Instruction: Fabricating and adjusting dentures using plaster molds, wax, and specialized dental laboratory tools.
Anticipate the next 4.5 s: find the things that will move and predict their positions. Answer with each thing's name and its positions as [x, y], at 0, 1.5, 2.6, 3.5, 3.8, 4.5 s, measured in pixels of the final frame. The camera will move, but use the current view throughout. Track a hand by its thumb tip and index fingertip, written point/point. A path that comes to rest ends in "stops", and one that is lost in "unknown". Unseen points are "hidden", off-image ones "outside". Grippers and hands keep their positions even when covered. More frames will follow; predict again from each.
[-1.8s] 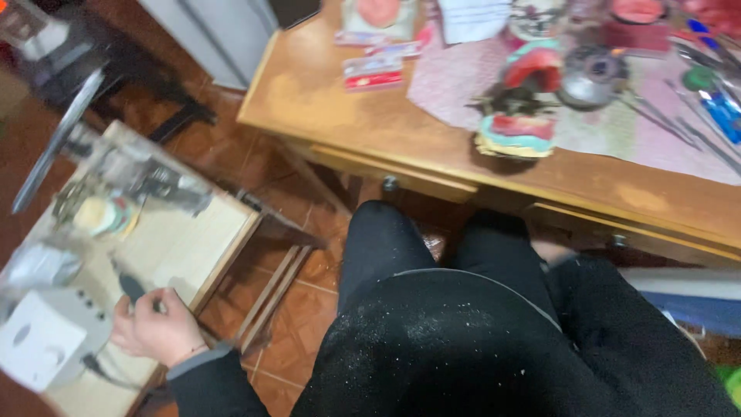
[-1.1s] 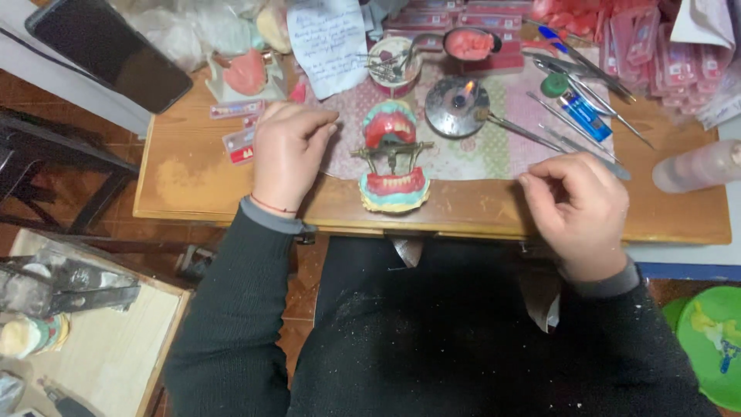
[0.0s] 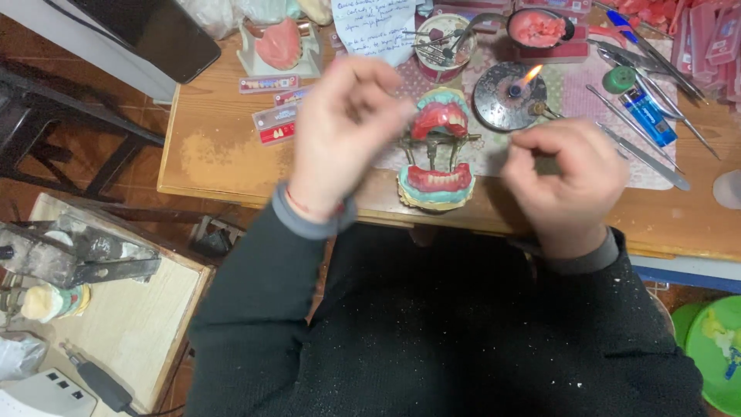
dental articulator with plaster casts and wax dentures: [438, 151] [454, 171] [449, 170] [444, 173] [439, 176] [432, 179]
left hand: [412, 115]/[402, 91] [478, 172]/[486, 125] [468, 170]/[477, 123] [463, 175]/[474, 124] [460, 183]/[473, 125] [456, 184]/[468, 122]
right hand: [515, 141]/[521, 142] [458, 190]/[465, 194] [456, 183]/[470, 180] [455, 180]/[463, 165] [446, 192]/[466, 157] [446, 174]/[460, 156]

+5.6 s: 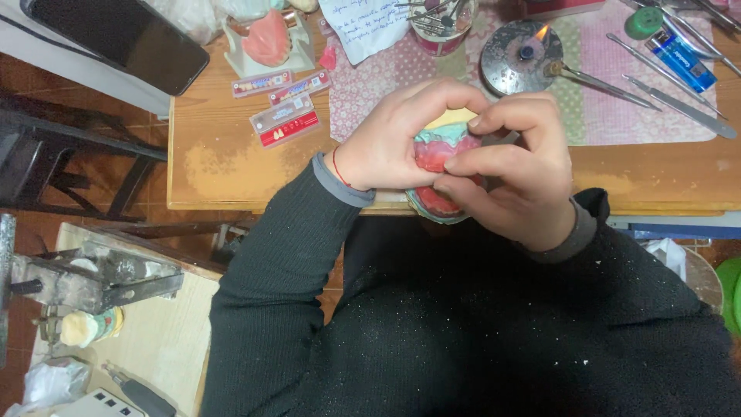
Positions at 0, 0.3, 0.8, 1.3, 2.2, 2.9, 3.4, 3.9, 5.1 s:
left hand: [469, 172]/[478, 108] [468, 173]/[473, 104] [466, 174]/[472, 98] [465, 167]/[473, 99] [429, 140]/[449, 98] [435, 162]/[452, 116] [433, 160]/[452, 116] [431, 147]/[452, 109] [426, 183]/[454, 168]
right hand: [436, 179]/[456, 159] [440, 174]/[453, 157] [441, 169]/[451, 155] [458, 185]/[487, 135] [443, 213]/[466, 112] [439, 213]/[465, 127] [437, 210]/[464, 128] [456, 218]/[489, 105] [464, 157]/[464, 113]

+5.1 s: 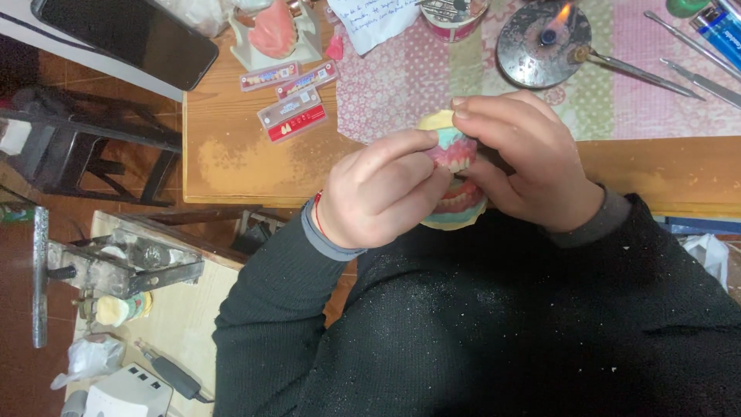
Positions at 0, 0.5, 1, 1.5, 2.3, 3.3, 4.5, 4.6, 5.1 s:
left hand: [421, 188]/[445, 174] [419, 195]/[451, 168] [427, 194]/[448, 166] [426, 195]/[438, 171] [429, 202]/[446, 177] [430, 190]/[431, 177] [430, 194]/[427, 180] [428, 195]/[427, 180] [430, 188]/[440, 159]

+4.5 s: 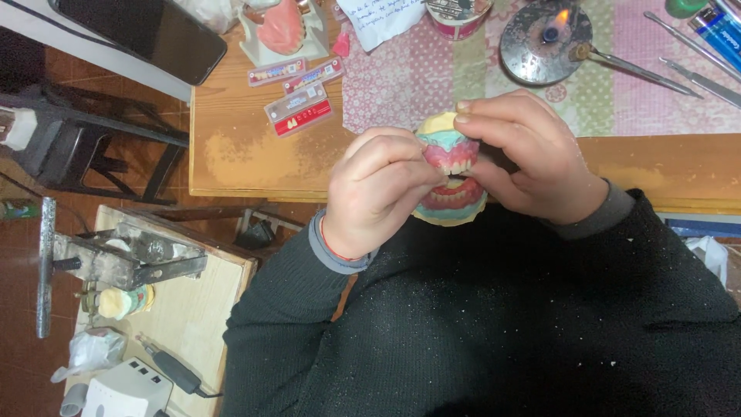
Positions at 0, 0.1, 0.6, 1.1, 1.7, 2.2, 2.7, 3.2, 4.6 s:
dental articulator with plaster casts and wax dentures: [450, 169] [450, 169] [455, 170] [436, 151] [457, 145] [457, 147] [463, 141] [466, 141] [466, 156]
translucent plastic alcohol torch bottle: hidden hidden hidden outside [644, 122] [538, 142] [672, 112] hidden hidden
left hand: [438, 188]/[436, 173] [436, 189]/[436, 174] [438, 182]/[450, 152] [427, 153]/[436, 80] [463, 135]/[475, 61] [463, 138]/[475, 65] [461, 138]/[470, 68] [459, 140]/[470, 65] [453, 161]/[473, 105]
right hand: [462, 161]/[462, 121] [462, 162]/[462, 122] [467, 159]/[467, 118] [705, 113]/outside [621, 149]/[677, 90] [526, 166]/[547, 102] [666, 151]/[715, 100] unknown

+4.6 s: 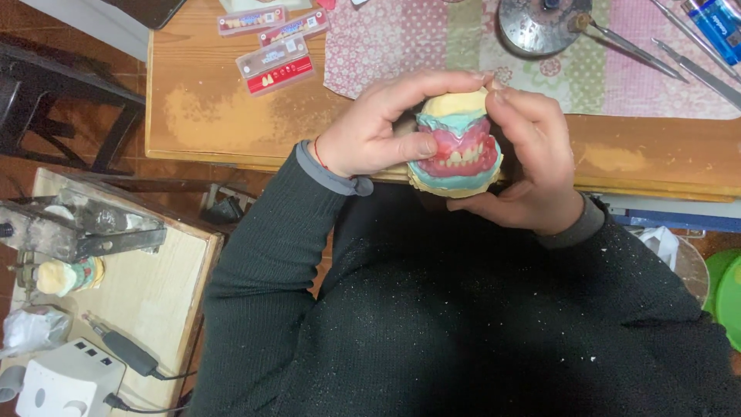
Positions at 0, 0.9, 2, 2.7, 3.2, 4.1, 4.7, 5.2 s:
dental articulator with plaster casts and wax dentures: [455, 142] [453, 116] [452, 98] [449, 118] [450, 120] [449, 121] [448, 112] [453, 123]
left hand: [442, 148]/[467, 85] [435, 114]/[457, 52] [428, 105]/[449, 24] [438, 140]/[455, 51] [441, 142]/[455, 56] [439, 133]/[454, 53] [435, 106]/[444, 30] [444, 112]/[438, 101]
right hand: [446, 198]/[493, 97] [447, 182]/[491, 134] [444, 165]/[490, 120] [445, 176]/[479, 152] [447, 175]/[481, 153] [448, 181]/[485, 158] [466, 105]/[463, 43] [461, 105]/[466, 50]

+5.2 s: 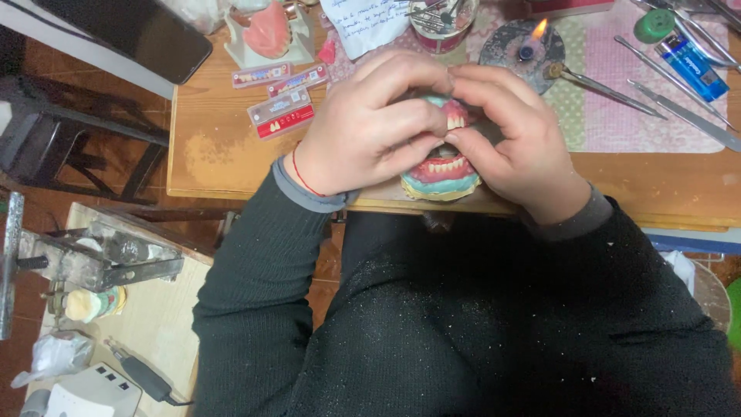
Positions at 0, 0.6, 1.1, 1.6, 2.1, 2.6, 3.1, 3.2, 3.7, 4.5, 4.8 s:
left hand: [434, 136]/[428, 126] [437, 134]/[425, 101] [442, 131]/[426, 99] [442, 132]/[427, 101] [444, 133]/[428, 101] [445, 136]/[430, 104] [448, 137]/[442, 122] [448, 138]/[438, 125] [449, 137]/[445, 124] [449, 141]/[440, 121] [446, 143]/[432, 124]
right hand: [451, 131]/[452, 86] [453, 130]/[465, 112] [451, 118]/[458, 111] [449, 116]/[456, 112] [450, 116]/[457, 112] [456, 118]/[463, 111] [458, 127]/[472, 119] stops

